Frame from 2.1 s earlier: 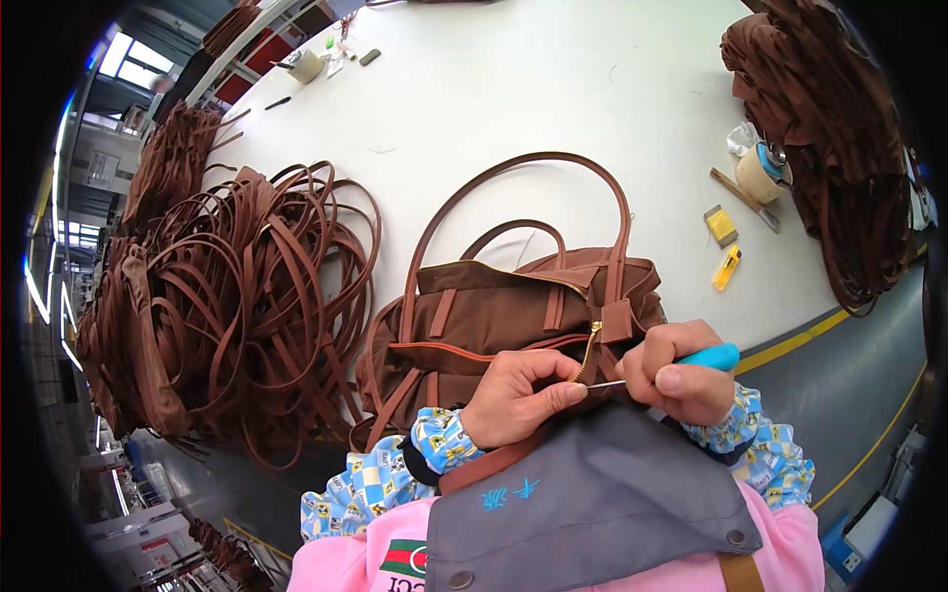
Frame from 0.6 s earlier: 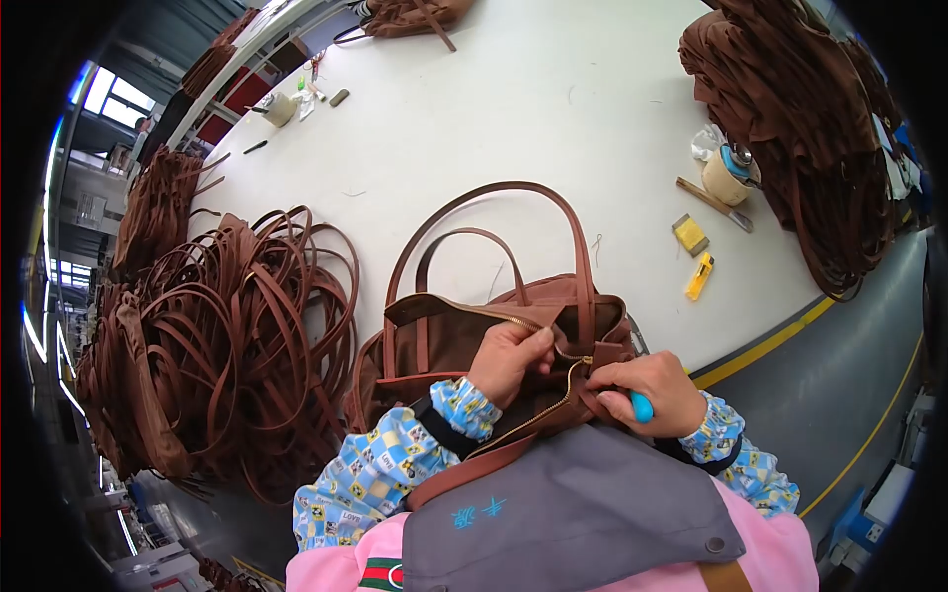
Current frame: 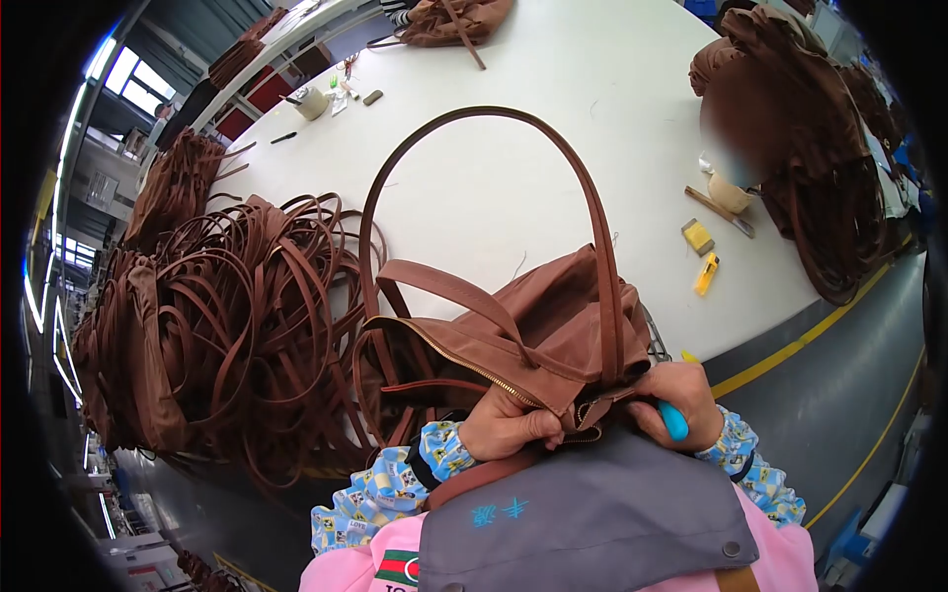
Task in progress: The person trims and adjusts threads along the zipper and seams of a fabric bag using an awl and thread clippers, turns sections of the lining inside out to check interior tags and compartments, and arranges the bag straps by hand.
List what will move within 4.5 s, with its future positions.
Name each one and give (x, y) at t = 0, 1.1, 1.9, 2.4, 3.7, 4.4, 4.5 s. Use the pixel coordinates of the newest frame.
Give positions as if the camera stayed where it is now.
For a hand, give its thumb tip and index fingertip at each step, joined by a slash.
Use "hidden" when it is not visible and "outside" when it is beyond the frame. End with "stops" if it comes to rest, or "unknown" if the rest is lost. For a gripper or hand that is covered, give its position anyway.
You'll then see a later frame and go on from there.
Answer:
brown fabric zipper bag: (511, 343) (617, 290) (560, 288) (534, 296) (539, 314) (529, 268) (528, 261)
blue-handled awl: (671, 419) (695, 288) (680, 278) stops
left hand: (556, 423)/(568, 416) (631, 355)/(631, 382) (585, 295)/(572, 258) (590, 382)/(615, 344) (508, 392)/(505, 382) (575, 297)/(570, 286) (572, 297)/(564, 287)
right hand: (632, 408)/(628, 393) (689, 291)/(687, 278) (636, 302)/(633, 282) (659, 325)/(649, 289) (635, 305)/(639, 295) (605, 284)/(598, 249) (611, 277)/(595, 243)

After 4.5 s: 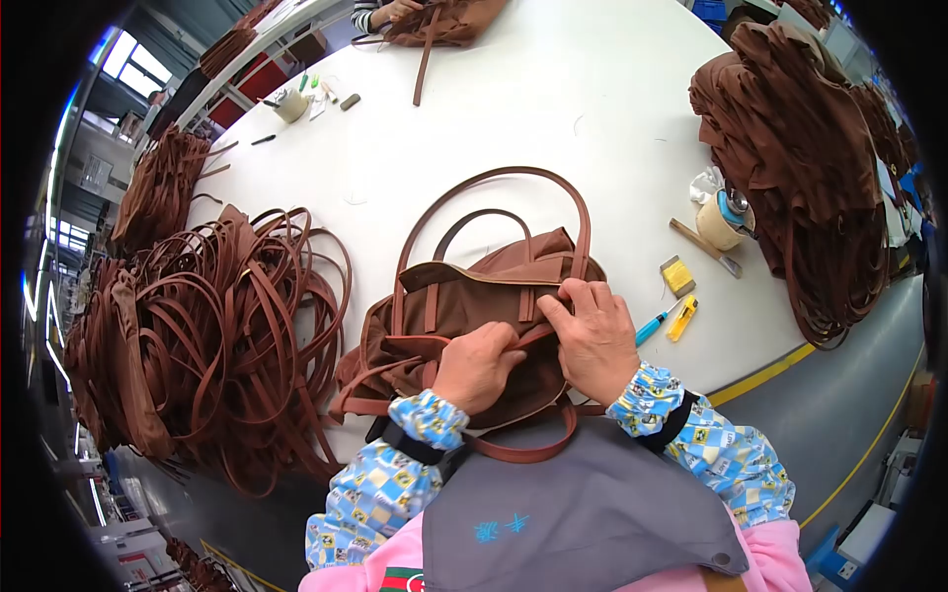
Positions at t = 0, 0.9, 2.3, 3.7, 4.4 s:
brown fabric zipper bag: (477, 318) (473, 379) (466, 360) stops
left hand: (521, 357)/(514, 346) (487, 414)/(488, 379) (508, 385)/(517, 397) (485, 404)/(504, 384) (492, 404)/(498, 386)
right hand: (565, 338)/(549, 303) (570, 386)/(554, 343) (528, 379)/(515, 334) (519, 384)/(515, 376) (531, 363)/(525, 357)

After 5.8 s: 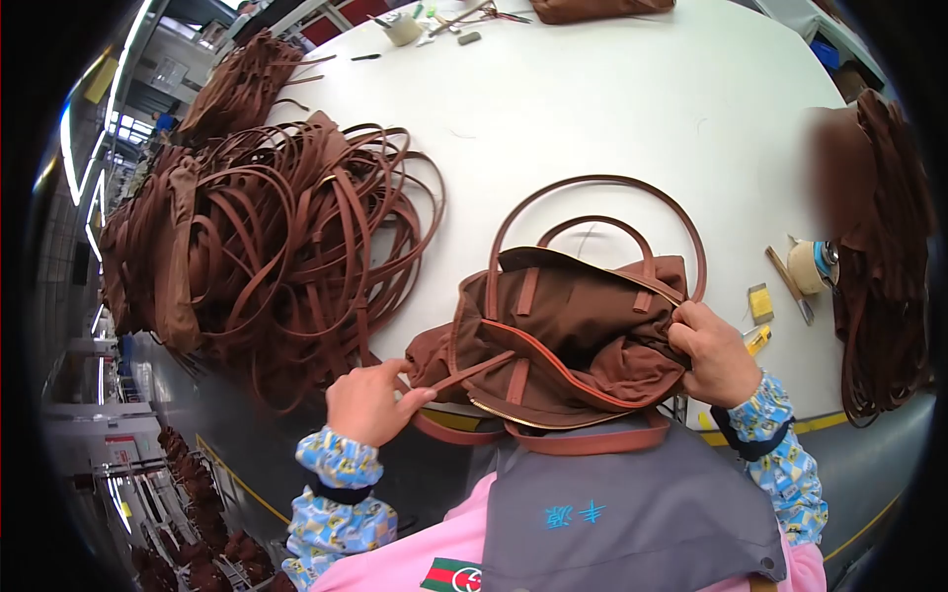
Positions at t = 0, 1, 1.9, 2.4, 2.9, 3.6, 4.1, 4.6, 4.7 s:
brown fabric zipper bag: (563, 337) (628, 361) (634, 338) (633, 369) (636, 372) (639, 359) (653, 344) (674, 334) (682, 325)
left hand: (436, 390)/(410, 375) (531, 452)/(572, 414) (572, 363)/(564, 312) (581, 417)/(615, 390) (570, 411)/(625, 380) (592, 410)/(595, 366) (604, 424)/(605, 401) (592, 401)/(628, 370) (593, 410)/(632, 378)
right hand: (688, 357)/(681, 344) (649, 387)/(639, 357) (623, 378)/(620, 384) (641, 341)/(652, 327) (632, 338)/(647, 322) (660, 376)/(668, 354) (628, 420)/(628, 391) (637, 418)/(620, 405) (657, 382)/(633, 368)

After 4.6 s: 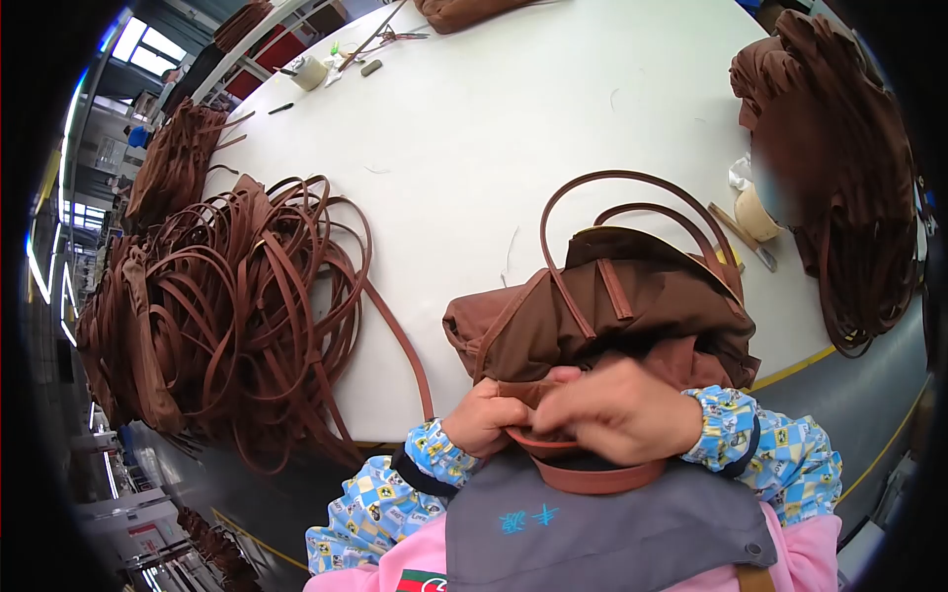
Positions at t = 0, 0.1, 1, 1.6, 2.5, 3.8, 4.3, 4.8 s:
brown fabric zipper bag: (600, 333) (608, 322) (598, 340) (592, 340) (572, 351) stops
left hand: (530, 417)/(566, 377) (532, 426)/(571, 384) (545, 451)/(590, 419) (559, 448)/(580, 417) (460, 402)/(503, 391) (400, 364)/(493, 396) (481, 395)/(499, 394) (477, 398)/(493, 391)
right hand: (570, 432)/(546, 424) (586, 391)/(552, 383) (580, 410)/(556, 394) (591, 401)/(556, 391) (583, 432)/(563, 405) (577, 426)/(566, 407) (578, 426)/(567, 407) unknown

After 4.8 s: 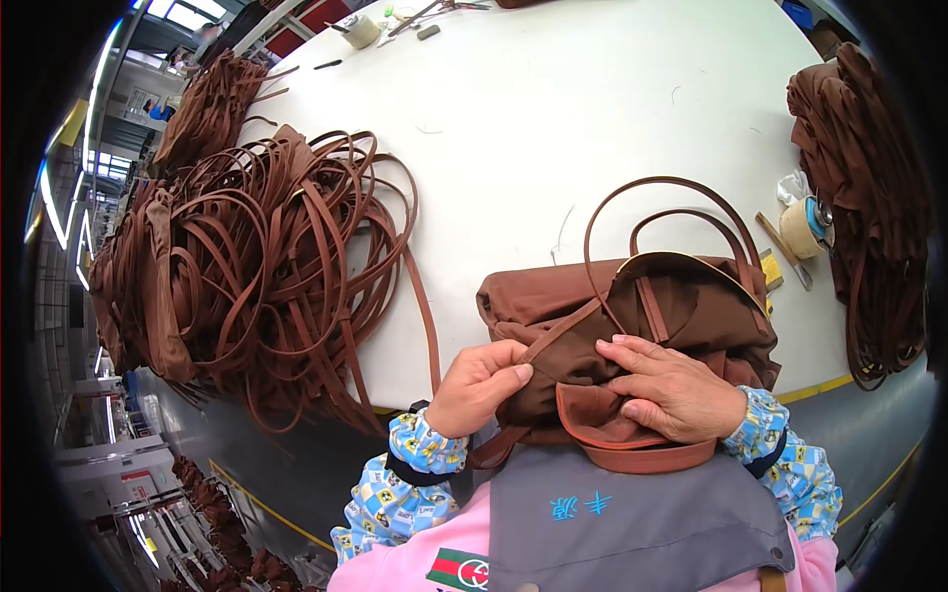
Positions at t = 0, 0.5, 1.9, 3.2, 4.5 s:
brown fabric zipper bag: (625, 333) (627, 332) (629, 309) (637, 282) (577, 247)
left hand: (529, 372)/(545, 367) (556, 370)/(572, 357) (580, 422)/(582, 403) (531, 312)/(524, 300) (514, 298)/(509, 285)

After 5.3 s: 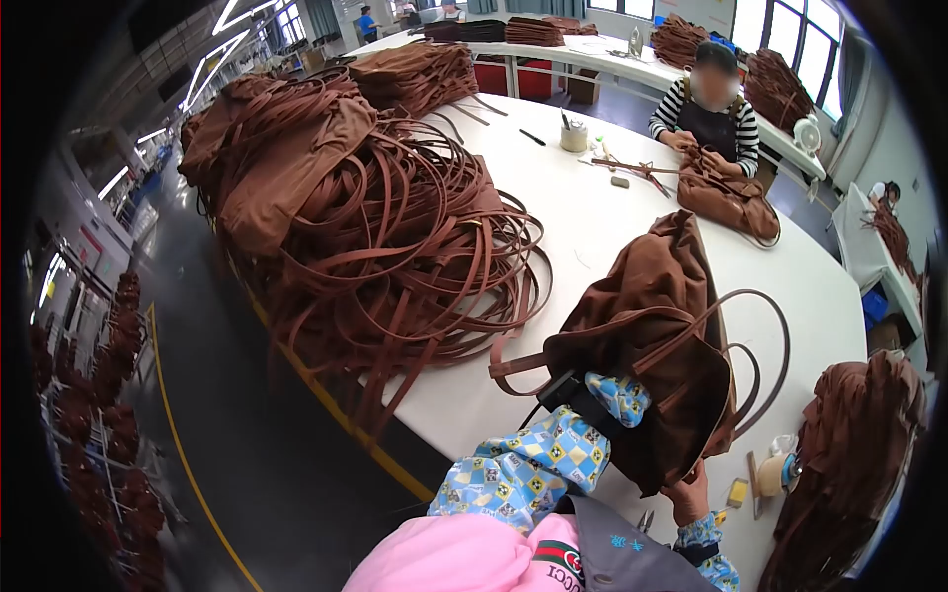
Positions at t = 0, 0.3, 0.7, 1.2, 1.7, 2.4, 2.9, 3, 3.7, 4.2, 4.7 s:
brown fabric zipper bag: (652, 355) (653, 377) (680, 422) (681, 408) (682, 451) (690, 451) (691, 458) (695, 458) (672, 465) (654, 441) (677, 440)
left hand: (527, 372)/(521, 368) (578, 389)/(570, 387) (667, 457)/(673, 454) (644, 413)/(658, 404) (634, 491)/(648, 480) (615, 476)/(629, 464) (619, 495)/(631, 482) (617, 497)/(628, 483) (629, 503)/(638, 489) (621, 510)/(632, 505) (653, 519)/(653, 511)
right hand: (667, 480)/(681, 459) (725, 470)/(725, 445) (748, 458)/(749, 435) (786, 490)/(816, 440) (760, 459)/(783, 439) (757, 471)/(781, 454) (747, 510)/(760, 477) (742, 522)/(763, 483) (807, 514)/(823, 511) (645, 510)/(647, 494) (733, 506)/(756, 485)

